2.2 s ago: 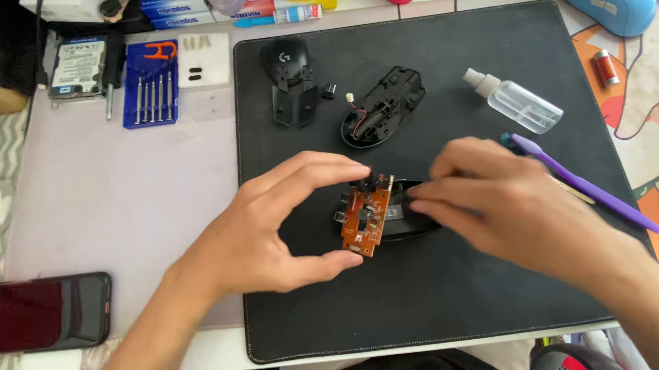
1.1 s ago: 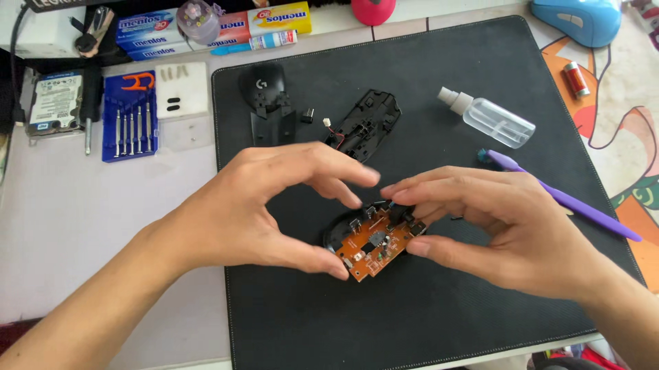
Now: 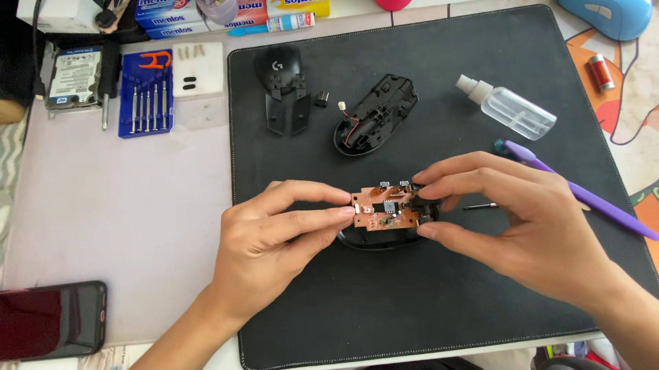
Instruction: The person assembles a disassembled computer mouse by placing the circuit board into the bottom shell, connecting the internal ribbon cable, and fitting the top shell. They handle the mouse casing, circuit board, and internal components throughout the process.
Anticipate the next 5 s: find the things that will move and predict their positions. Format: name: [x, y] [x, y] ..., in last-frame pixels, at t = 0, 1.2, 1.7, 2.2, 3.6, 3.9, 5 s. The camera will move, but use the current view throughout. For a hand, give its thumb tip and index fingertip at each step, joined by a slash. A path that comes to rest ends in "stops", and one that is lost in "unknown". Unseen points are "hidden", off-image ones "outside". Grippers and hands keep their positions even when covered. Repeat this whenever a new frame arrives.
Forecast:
orange circuit board: [391, 207] [428, 199] [437, 203] [413, 225] [404, 231] [404, 232] [404, 240]
left hand: [342, 220]/[352, 215] [361, 226]/[353, 215] [358, 219]/[361, 216] [354, 237]/[364, 233] [354, 238]/[370, 231] [353, 242]/[371, 236] [357, 252]/[372, 248]
right hand: [422, 234]/[426, 200] [461, 225]/[467, 189] [469, 227]/[476, 196] [448, 249]/[470, 217] [437, 261]/[454, 232] stops

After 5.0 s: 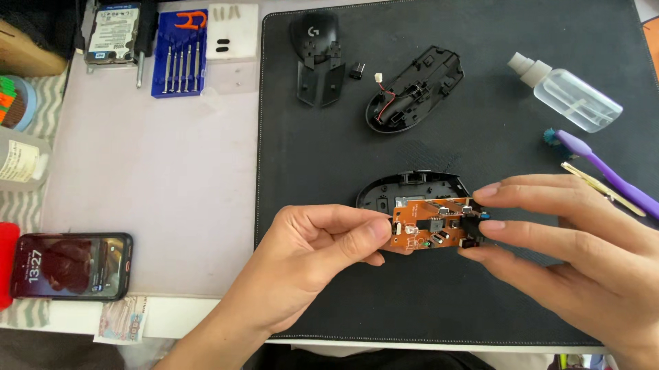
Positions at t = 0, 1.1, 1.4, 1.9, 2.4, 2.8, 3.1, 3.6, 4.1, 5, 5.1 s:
orange circuit board: [435, 224] [436, 220] [433, 220] [434, 216] [460, 192] [465, 190] [469, 192] stops
left hand: [383, 231]/[399, 229] [395, 234]/[407, 233] [392, 230]/[395, 230] [386, 220]/[393, 214] [360, 214]/[361, 209] [377, 222]/[365, 218] [366, 199]/[357, 228] [387, 211]/[389, 210] [387, 200]/[385, 209] [367, 199]/[382, 211] [374, 201]/[391, 205]
right hand: [468, 252]/[490, 224] [456, 243]/[477, 204] [458, 249]/[475, 206] [454, 241]/[476, 201] [485, 224]/[505, 170] [489, 223]/[513, 170] [492, 222]/[517, 173] [495, 222]/[519, 174] [497, 226]/[520, 176] stops

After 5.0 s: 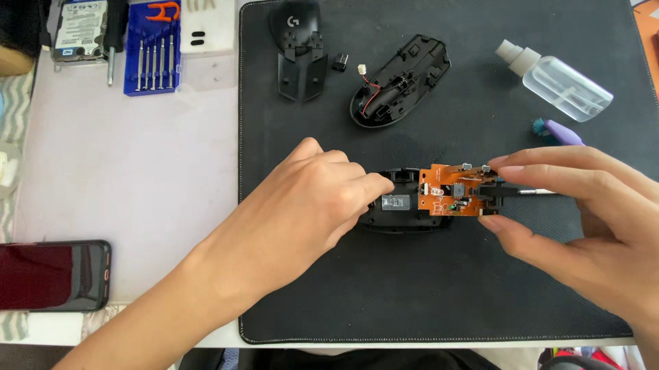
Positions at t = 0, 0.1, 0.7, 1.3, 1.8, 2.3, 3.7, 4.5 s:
orange circuit board: [457, 190] [457, 191] [457, 191] [413, 201] [404, 202] stops
black mouse bottom shell: [401, 200] [401, 200] [401, 200] [401, 200] [386, 199] [389, 198] [391, 199] [394, 200]
left hand: [352, 197]/[367, 209] [359, 199]/[376, 203] [358, 209]/[399, 184] [375, 267]/[378, 155] [377, 244]/[380, 170] [379, 239]/[379, 172] [369, 235]/[358, 199] [372, 233]/[357, 201]
right hand: [483, 225]/[509, 173] [481, 225]/[507, 170] [480, 225]/[508, 173] [443, 221]/[453, 178] [438, 231]/[434, 171] [435, 226]/[433, 181] [444, 227]/[442, 182] [447, 219]/[449, 193]

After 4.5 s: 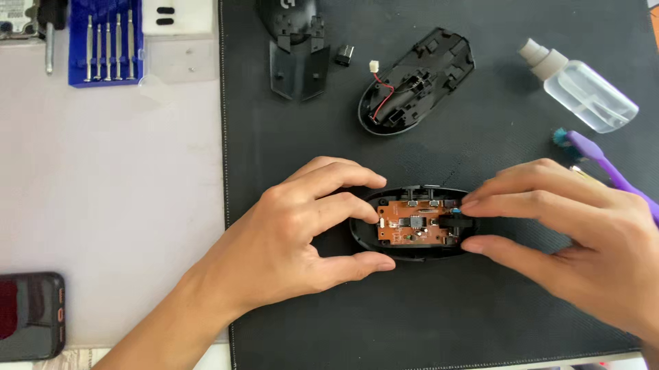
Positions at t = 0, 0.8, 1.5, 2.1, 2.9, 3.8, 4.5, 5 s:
orange circuit board: [418, 222] [416, 221] [412, 221] [422, 224] [419, 225] [423, 234] stops
black mouse bottom shell: [412, 223] [412, 224] [408, 225] [416, 223] [416, 225] [423, 244] stops
left hand: [389, 264]/[371, 226] [391, 268]/[376, 227] [390, 265]/[382, 226] [399, 272]/[389, 219] [403, 262]/[401, 220] [407, 305]/[417, 218] [334, 151]/[325, 155] [326, 116]/[317, 68]
right hand: [468, 242]/[471, 213] [425, 244]/[394, 220] [409, 261]/[388, 226] [493, 268]/[486, 240] [434, 290]/[438, 237] [494, 237]/[473, 213] [497, 242]/[477, 230] [523, 253]/[501, 249]

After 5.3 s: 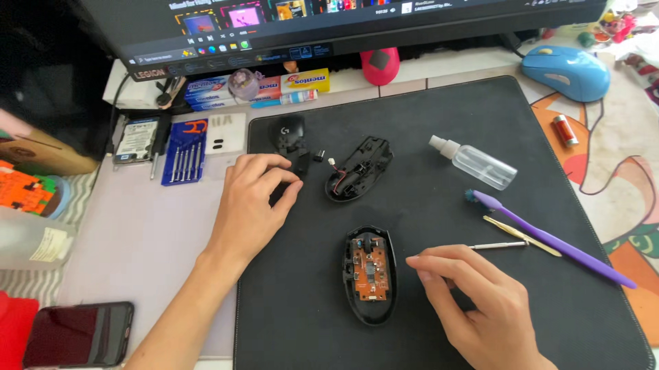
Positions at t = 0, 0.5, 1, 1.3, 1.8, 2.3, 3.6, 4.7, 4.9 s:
black mouse top shell with battery wire: [358, 169] [358, 169] [358, 169] [366, 169] [347, 182] [262, 175] [249, 162] [303, 203] [297, 214]
black two-pronged mouse button plate: [299, 164] [299, 164] [299, 164] [299, 164] [299, 164] [299, 164] [293, 186] [321, 199] [323, 210]
left hand: [297, 185]/[296, 185] [290, 136]/[278, 119] [323, 181]/[331, 140] [376, 206]/[372, 129] [352, 211]/[353, 140] [233, 156]/[269, 137] [215, 159]/[236, 133] [292, 214]/[316, 178] [292, 229]/[312, 191]
right hand: [427, 271]/[412, 268] [428, 270]/[413, 268] [425, 267]/[410, 265] [423, 267]/[411, 264] [424, 266]/[411, 262] [366, 201]/[355, 195] [306, 187]/[294, 182] [334, 197]/[330, 194] [338, 207]/[335, 205]

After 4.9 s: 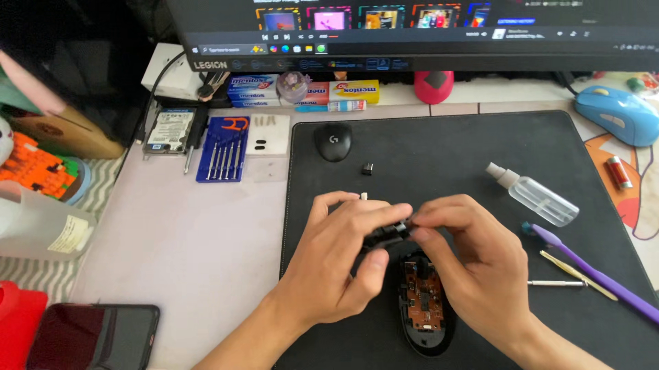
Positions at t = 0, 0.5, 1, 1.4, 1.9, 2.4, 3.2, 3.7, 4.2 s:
black mouse top shell with battery wire: [381, 234] [376, 249] [373, 256] [381, 256] [388, 259] [394, 257] [399, 246] [407, 279] [397, 245]
black two-pronged mouse button plate: [399, 230] [398, 247] [395, 256] [403, 263] [409, 263] [413, 271] [403, 315] [415, 356] [407, 215]
left hand: [382, 251]/[404, 212] [387, 262]/[403, 222] [385, 274]/[398, 226] [395, 289]/[410, 241] [387, 287]/[407, 242] [396, 291]/[423, 246] [375, 342]/[354, 161] [392, 286]/[382, 231] [383, 233]/[337, 253]
right hand: [418, 229]/[417, 227] [425, 236]/[424, 240] [424, 247]/[425, 257] [431, 248]/[428, 254] [409, 265]/[429, 257] [421, 259]/[425, 251] [428, 295]/[430, 288] [448, 276]/[435, 277] [422, 248]/[423, 239]

